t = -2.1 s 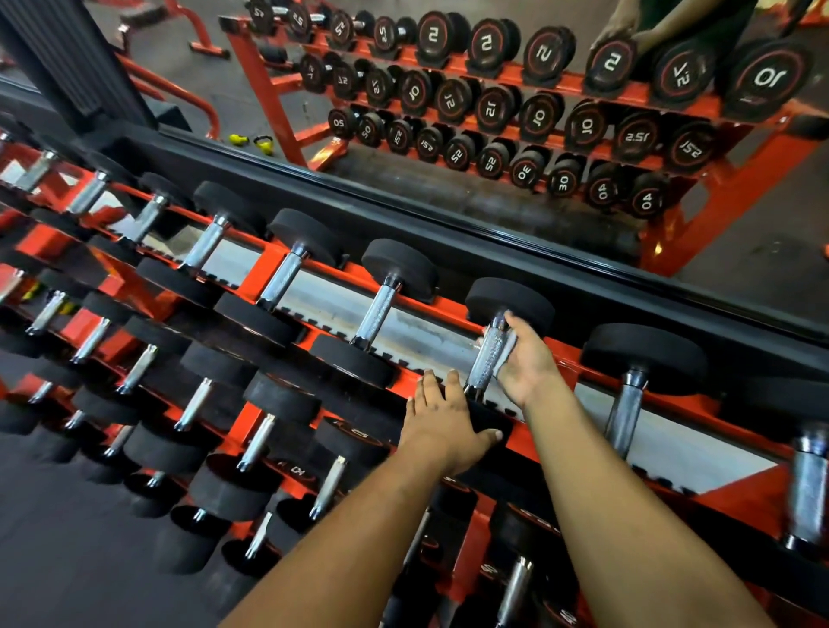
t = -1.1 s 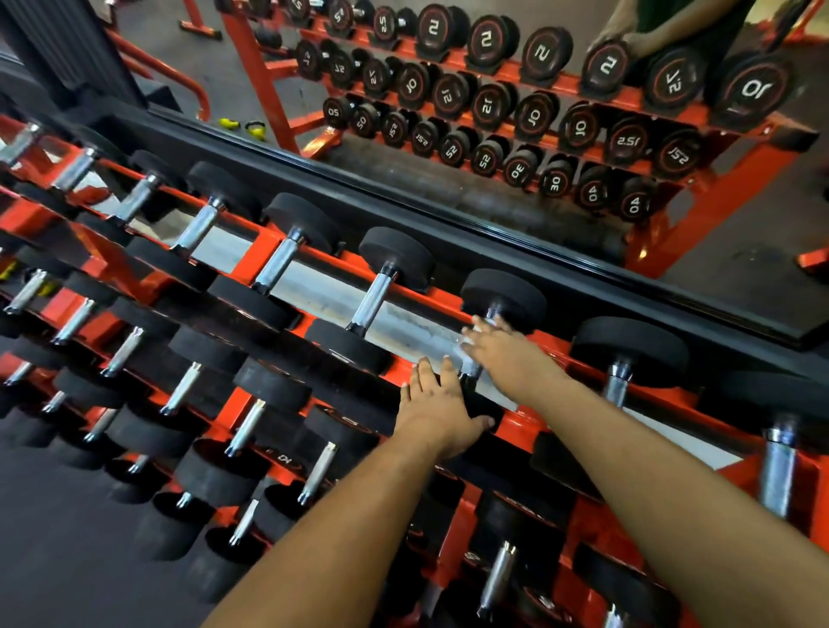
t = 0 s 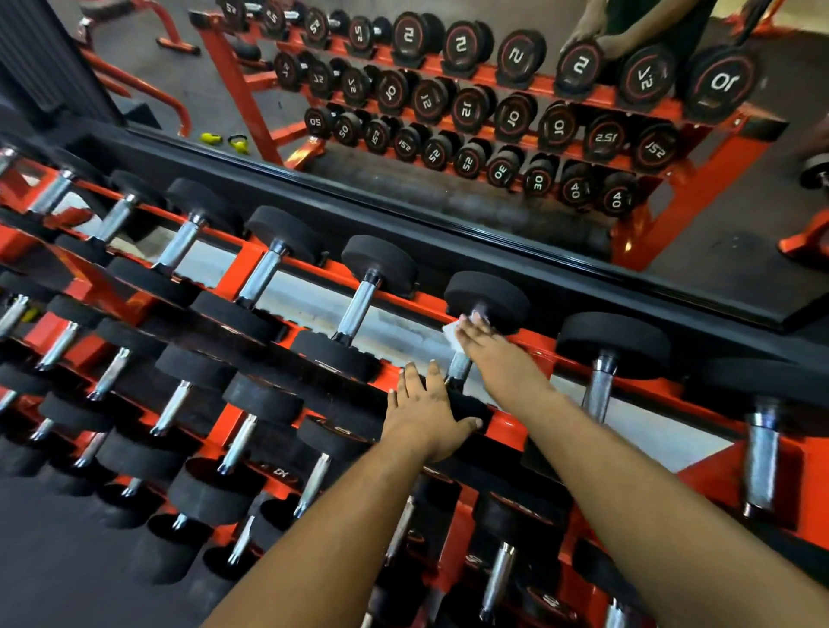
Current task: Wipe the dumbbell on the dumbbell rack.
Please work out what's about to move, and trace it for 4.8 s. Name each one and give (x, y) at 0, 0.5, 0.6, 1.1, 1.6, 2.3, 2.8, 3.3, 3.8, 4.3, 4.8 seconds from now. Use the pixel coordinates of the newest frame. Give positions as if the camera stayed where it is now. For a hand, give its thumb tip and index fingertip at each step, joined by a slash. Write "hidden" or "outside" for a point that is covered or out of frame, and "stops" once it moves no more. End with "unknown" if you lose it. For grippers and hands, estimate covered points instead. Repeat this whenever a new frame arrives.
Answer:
small white wipe: (455, 333) (470, 359) (468, 362) (468, 374) (601, 384) (582, 419) (583, 388) (567, 406) (603, 384) (604, 435) (600, 389)
left hand: (479, 414)/(428, 354) (480, 414)/(427, 355) (478, 415)/(428, 356) (480, 416)/(429, 355) (584, 464)/(512, 397) (638, 498)/(551, 408) stops
right hand: (493, 355)/(456, 320) (463, 338)/(455, 345) (459, 334)/(449, 348) (471, 386)/(456, 386) (622, 410)/(601, 384) (619, 448)/(574, 426) (621, 409)/(581, 376) (586, 424)/(569, 411) (615, 419)/(602, 381) (604, 445)/(586, 441) (597, 362)/(588, 369)

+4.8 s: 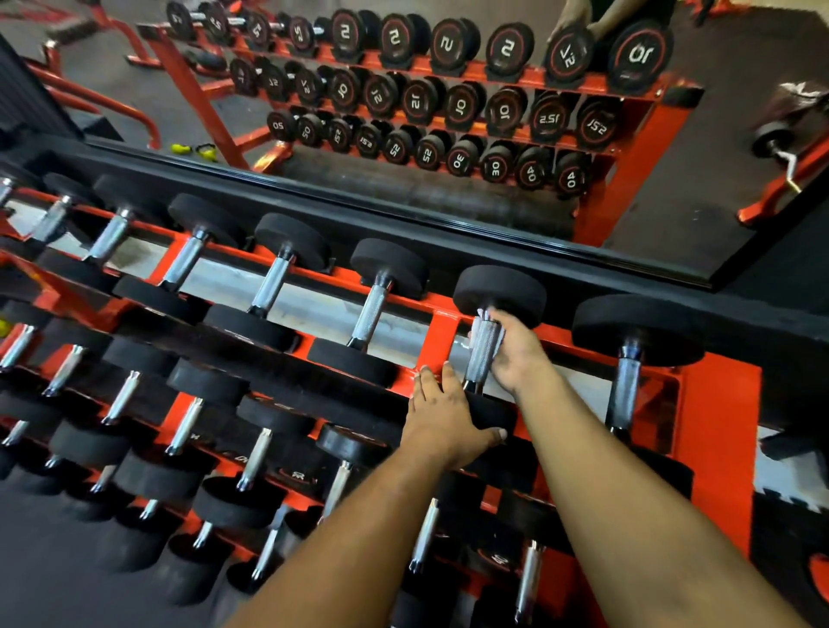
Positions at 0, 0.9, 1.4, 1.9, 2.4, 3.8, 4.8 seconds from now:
small white wipe: (484, 337) (487, 353) (465, 349) (459, 354) (470, 332) (449, 372) (622, 371)
left hand: (504, 425)/(440, 356) (504, 429)/(438, 356) (504, 427)/(439, 356) (504, 428)/(439, 356) (504, 428)/(441, 356) (501, 432)/(435, 363) (695, 474)/(582, 405)
right hand: (480, 312)/(474, 319) (495, 353)/(482, 350) (512, 365)/(473, 342) (484, 379)/(457, 367) (504, 357)/(474, 321) (473, 375)/(446, 357) (677, 406)/(620, 377)

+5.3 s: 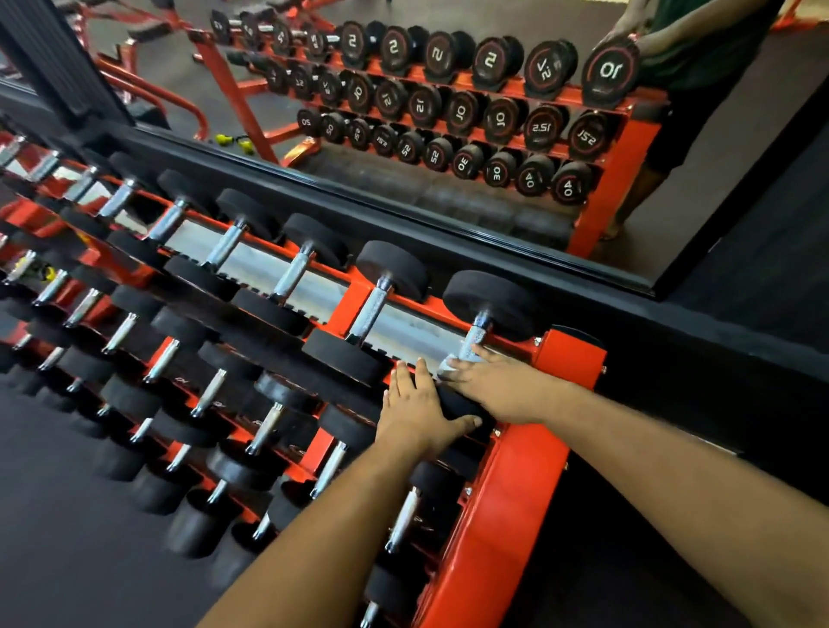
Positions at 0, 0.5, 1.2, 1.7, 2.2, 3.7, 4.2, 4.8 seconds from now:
small white wipe: (463, 340) (462, 346) (458, 351) (501, 360) (481, 349) (455, 368) (465, 337) (460, 335)

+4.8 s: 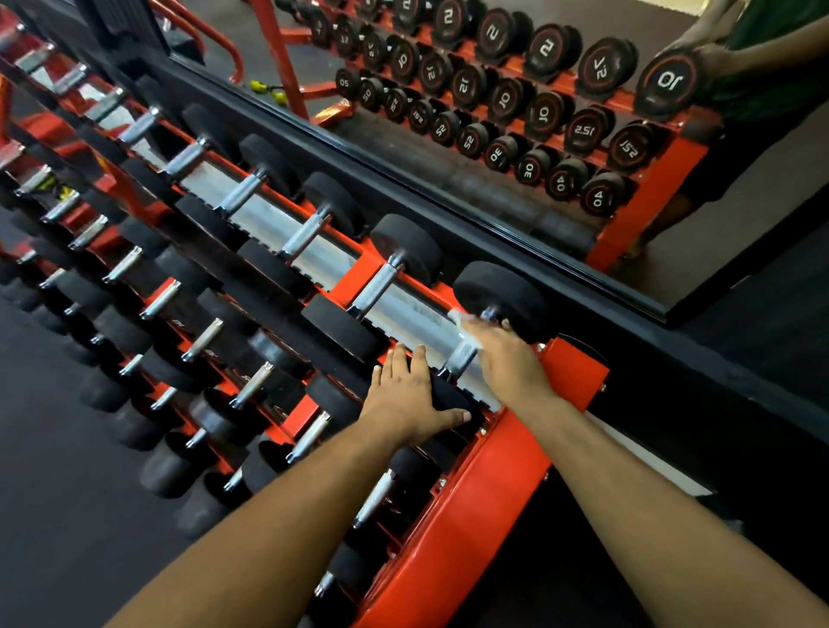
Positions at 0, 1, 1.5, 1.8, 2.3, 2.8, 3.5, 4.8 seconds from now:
small white wipe: (464, 328) (449, 357) (495, 341) (468, 375) (469, 334) (472, 365) (341, 512) (197, 610)
left hand: (469, 410)/(417, 336) (468, 409)/(418, 338) (469, 410)/(416, 339) (469, 410)/(415, 339) (468, 410)/(416, 338) (470, 411)/(416, 338) (327, 508)/(336, 511) (184, 597)/(194, 590)
right hand: (485, 348)/(463, 317) (481, 387)/(443, 367) (498, 367)/(497, 327) (470, 384)/(460, 364) (475, 317)/(467, 322) (456, 378)/(451, 377) (355, 538)/(354, 520) (255, 621)/(240, 602)

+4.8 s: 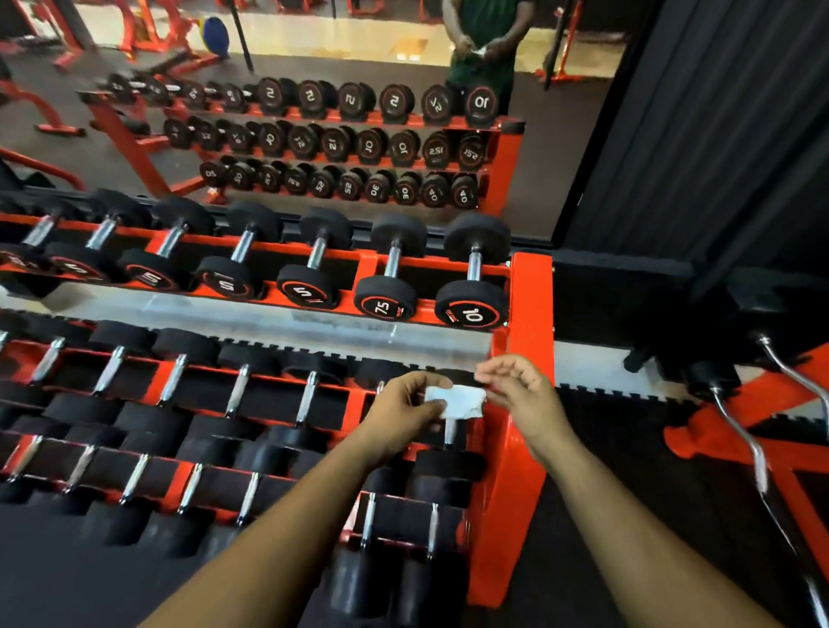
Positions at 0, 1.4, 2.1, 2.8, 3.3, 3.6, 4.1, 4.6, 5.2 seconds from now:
small white wipe: (455, 401) (468, 426) (459, 417) (443, 417) (453, 415) (455, 418) (448, 436) (437, 417) (442, 434)
left hand: (440, 405)/(448, 391) (460, 450)/(423, 432) (470, 459)/(415, 438) (468, 463)/(419, 435) (466, 465)/(421, 433) (468, 467)/(419, 434) (467, 466)/(416, 433) stops
right hand: (490, 381)/(482, 369) (471, 418)/(472, 417) (452, 418)/(448, 410) (440, 410)/(437, 412) (442, 412)/(443, 409) (445, 408)/(446, 407) (446, 430)/(441, 432) (453, 421)/(436, 409) (447, 435)/(437, 431)

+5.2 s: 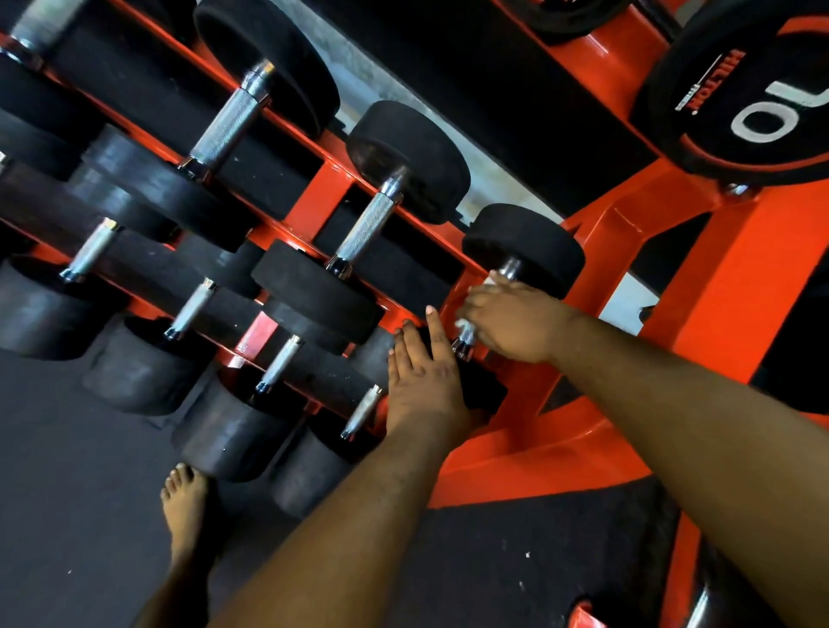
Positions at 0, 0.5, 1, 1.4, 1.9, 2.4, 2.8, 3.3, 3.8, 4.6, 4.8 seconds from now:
small white wipe: (466, 324) (487, 285) (467, 320) (518, 319) (480, 298) (492, 299) (488, 289) (458, 301) (345, 242) (345, 230) hidden
left hand: (497, 405)/(421, 305) (498, 404)/(425, 303) (499, 407)/(428, 303) (502, 403)/(430, 301) (499, 406)/(431, 302) (500, 405)/(432, 302) (496, 406)/(431, 302) (440, 371)/(413, 287) (365, 315)/(292, 213) (358, 324)/(308, 211) (358, 324)/(308, 211)
right hand: (476, 330)/(456, 312) (492, 319)/(462, 292) (461, 349)/(450, 348) (522, 316)/(512, 312) (483, 280)/(476, 284) (486, 294)/(481, 293) (489, 307)/(473, 278) (477, 316)/(452, 292) (367, 276)/(322, 254) (362, 275)/(333, 260) (334, 253)/(327, 251)

